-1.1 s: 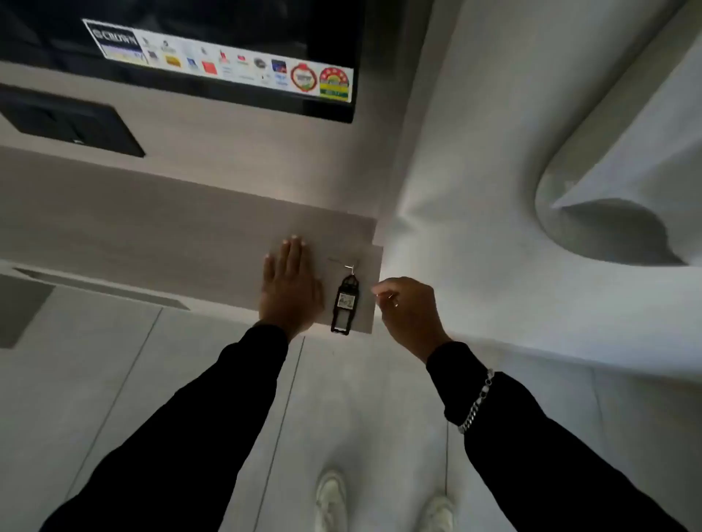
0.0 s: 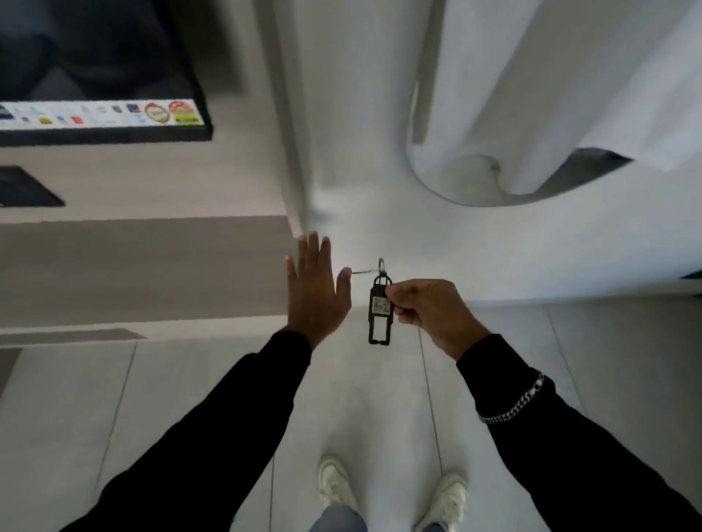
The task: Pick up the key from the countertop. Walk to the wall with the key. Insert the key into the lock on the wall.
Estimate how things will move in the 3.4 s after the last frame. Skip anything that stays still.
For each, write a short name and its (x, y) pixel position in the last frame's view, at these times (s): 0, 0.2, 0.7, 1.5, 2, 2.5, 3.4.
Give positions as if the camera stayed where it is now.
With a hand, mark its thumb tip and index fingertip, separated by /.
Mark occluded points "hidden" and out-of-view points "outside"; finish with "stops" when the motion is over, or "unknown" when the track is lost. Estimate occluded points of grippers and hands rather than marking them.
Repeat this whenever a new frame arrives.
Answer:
key with black plastic tag: (381, 307) (493, 341) outside outside outside outside outside
left hand: (350, 269)/(329, 239) (466, 277)/(450, 235) outside outside outside outside outside
right hand: (392, 293)/(388, 297) (501, 323)/(493, 324) outside outside outside outside outside

